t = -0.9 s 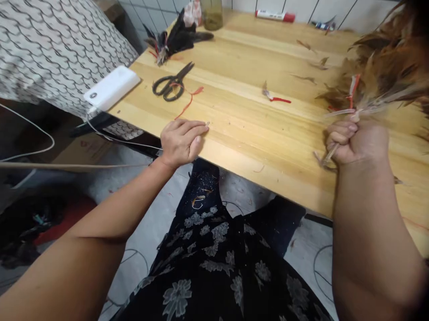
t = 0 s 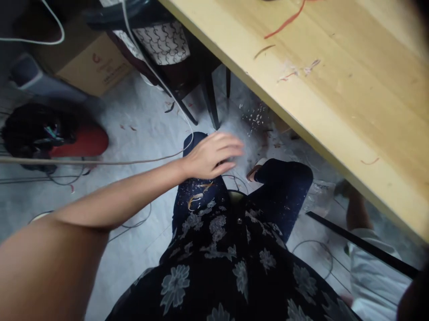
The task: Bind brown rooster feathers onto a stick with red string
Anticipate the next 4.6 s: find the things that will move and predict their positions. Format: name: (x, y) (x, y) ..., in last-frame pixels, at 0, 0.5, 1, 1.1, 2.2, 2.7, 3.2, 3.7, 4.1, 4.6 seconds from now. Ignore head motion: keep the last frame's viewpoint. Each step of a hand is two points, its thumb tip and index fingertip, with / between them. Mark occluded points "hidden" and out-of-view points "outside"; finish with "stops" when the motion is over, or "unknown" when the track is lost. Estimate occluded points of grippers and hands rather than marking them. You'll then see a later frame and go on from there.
left hand: (236, 165)/(243, 153) (229, 196)/(236, 192) unknown

